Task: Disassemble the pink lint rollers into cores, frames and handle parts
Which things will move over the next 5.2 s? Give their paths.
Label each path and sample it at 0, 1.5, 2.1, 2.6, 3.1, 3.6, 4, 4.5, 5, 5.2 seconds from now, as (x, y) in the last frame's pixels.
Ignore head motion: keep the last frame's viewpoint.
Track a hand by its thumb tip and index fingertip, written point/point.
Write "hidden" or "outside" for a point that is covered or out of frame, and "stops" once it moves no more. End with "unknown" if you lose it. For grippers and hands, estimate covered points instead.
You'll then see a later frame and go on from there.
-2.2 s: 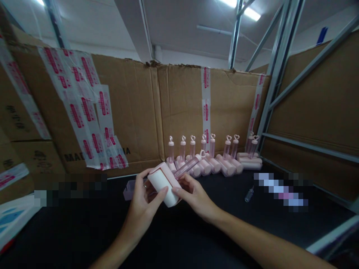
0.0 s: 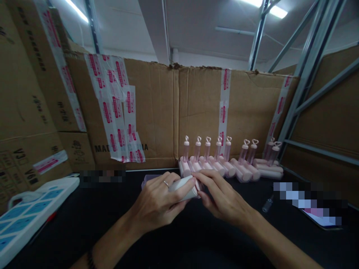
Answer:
white lint roll core: (183, 188) (185, 187) (193, 182) (195, 186) (196, 187) (196, 185) (196, 185) (185, 186) stops
pink roller frame: (197, 185) (197, 186) (204, 179) (206, 181) (206, 181) (207, 179) (206, 179) (192, 200) (197, 185) (196, 185)
left hand: (184, 196)/(195, 183) (192, 198)/(192, 175) (199, 185)/(197, 170) (201, 189)/(197, 174) (204, 190)/(198, 174) (204, 188)/(197, 172) (201, 188)/(195, 172) (196, 188)/(201, 169) (191, 185)/(191, 171) (190, 186)/(189, 171)
right hand: (202, 191)/(192, 174) (197, 194)/(192, 177) (205, 186)/(199, 174) (207, 188)/(197, 176) (209, 186)/(198, 180) (208, 185)/(198, 178) (207, 185)/(198, 180) (200, 177)/(193, 175) (198, 177)/(191, 179) (197, 178)/(191, 180)

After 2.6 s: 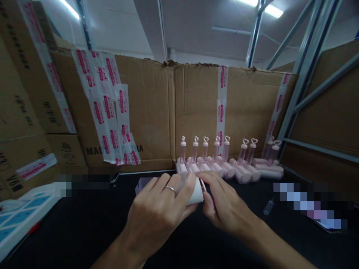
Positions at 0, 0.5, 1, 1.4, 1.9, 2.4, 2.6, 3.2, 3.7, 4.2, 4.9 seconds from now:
white lint roll core: (191, 191) (191, 193) (192, 191) (191, 191) (180, 192) (181, 192) (181, 193) (183, 194) (184, 200) (171, 187) (172, 193)
pink roller frame: (203, 186) (203, 186) (204, 184) (203, 183) (188, 207) (194, 190) (193, 190) (193, 185) (198, 195) (188, 212) (205, 231)
clear roller handle with heart loop: hidden hidden hidden hidden (201, 208) hidden hidden hidden hidden (230, 241) (214, 225)
left hand: (197, 195)/(192, 178) (200, 196)/(193, 178) (200, 194)/(193, 176) (198, 194)/(191, 176) (191, 193)/(197, 172) (187, 189)/(187, 174) (186, 190)/(185, 174) (186, 190)/(187, 177) (190, 198)/(194, 182) (180, 183)/(173, 172) (182, 184)/(175, 172)
right hand: (204, 194)/(192, 181) (206, 192)/(193, 185) (205, 191)/(194, 182) (203, 190)/(194, 184) (197, 181)/(189, 179) (194, 181)/(187, 183) (194, 182)/(187, 184) (194, 182)/(190, 189) (197, 187)/(191, 191) (194, 181)/(189, 191) (190, 196)/(188, 198)

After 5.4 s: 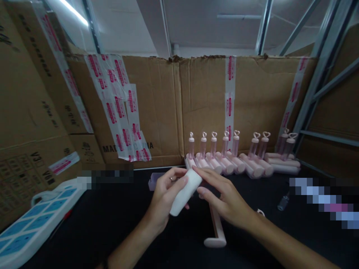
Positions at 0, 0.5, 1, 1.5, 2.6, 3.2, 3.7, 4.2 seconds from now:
translucent purple roller cover: (154, 181) (154, 181) (154, 181) (154, 181) (154, 181) (154, 181) (163, 169) (164, 163)
white lint roll core: (185, 192) (186, 193) (199, 183) (191, 182) (184, 178) (144, 166) (139, 165) (139, 165)
round pink end cap: hidden hidden (211, 181) (200, 174) (207, 170) (171, 213) (160, 186) (159, 178)
left hand: (191, 178)/(191, 175) (183, 178)/(192, 178) (203, 193)/(200, 167) (198, 187)/(194, 166) (191, 180)/(188, 164) (147, 159)/(146, 159) (141, 158)/(140, 158) (142, 158)/(141, 157)
right hand: (199, 193)/(191, 170) (184, 220)/(192, 164) (211, 179)/(188, 184) (203, 176)/(194, 178) (209, 168)/(205, 162) (172, 206)/(168, 205) (158, 182)/(161, 177) (158, 174)/(161, 170)

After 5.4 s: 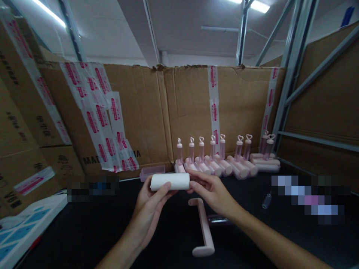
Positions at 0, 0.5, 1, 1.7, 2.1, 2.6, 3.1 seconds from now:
white lint roll core: (170, 182) (172, 182) (173, 184) (171, 183) (145, 171) (128, 179) hidden
round pink end cap: (190, 182) (193, 181) (194, 184) (193, 183) (195, 178) (158, 187) (156, 185)
left hand: (170, 182)/(165, 176) (173, 184)/(164, 175) (175, 188)/(165, 176) (173, 184)/(164, 175) (148, 170)/(139, 160) (135, 176)/(121, 170) unknown
right hand: (190, 185)/(184, 171) (192, 186)/(186, 171) (194, 193)/(185, 173) (190, 186)/(185, 173) (195, 173)/(192, 174) (154, 180)/(156, 174) (165, 180)/(166, 179)

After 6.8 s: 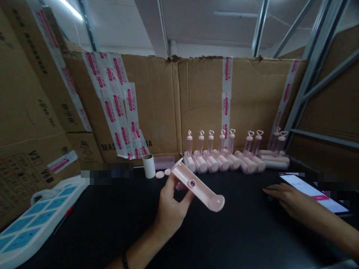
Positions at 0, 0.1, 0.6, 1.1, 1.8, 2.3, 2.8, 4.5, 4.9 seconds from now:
pink roller frame: (196, 186) (196, 184) (193, 186) (198, 198) (199, 197) (205, 205) (207, 211) (198, 189) (188, 175)
clear-handled screwdriver: hidden hidden (268, 159) (251, 184) (253, 181) (253, 173) (246, 169) hidden (214, 189)
left hand: (193, 188)/(187, 175) (194, 187)/(188, 174) (188, 191)/(193, 181) (196, 205)/(200, 194) (197, 204)/(201, 193) (205, 210)/(206, 212) (207, 217)/(207, 218) (198, 195)/(195, 192) (192, 176)/(189, 178)
right hand: (282, 197)/(262, 192) (275, 196)/(262, 195) (266, 162)/(271, 151) (244, 191)/(253, 183) (244, 186)/(251, 182) (244, 182)/(248, 176) (243, 174)/(242, 169) unknown

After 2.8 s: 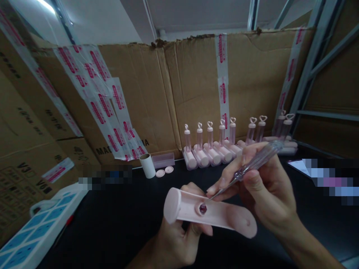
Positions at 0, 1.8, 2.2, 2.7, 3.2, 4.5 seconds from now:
pink roller frame: (209, 212) (196, 188) (184, 175) (187, 169) (158, 179) (154, 185)
clear roller handle with heart loop: hidden hidden (174, 186) (145, 176) (136, 169) (193, 173)
clear-handled screwdriver: (250, 167) hidden (214, 188) (203, 171) (169, 174) (216, 172)
left hand: (207, 223)/(208, 224) (197, 196)/(194, 192) (189, 176)/(187, 177) (136, 159)/(140, 158) (119, 154)/(123, 157) (190, 181)/(198, 166)

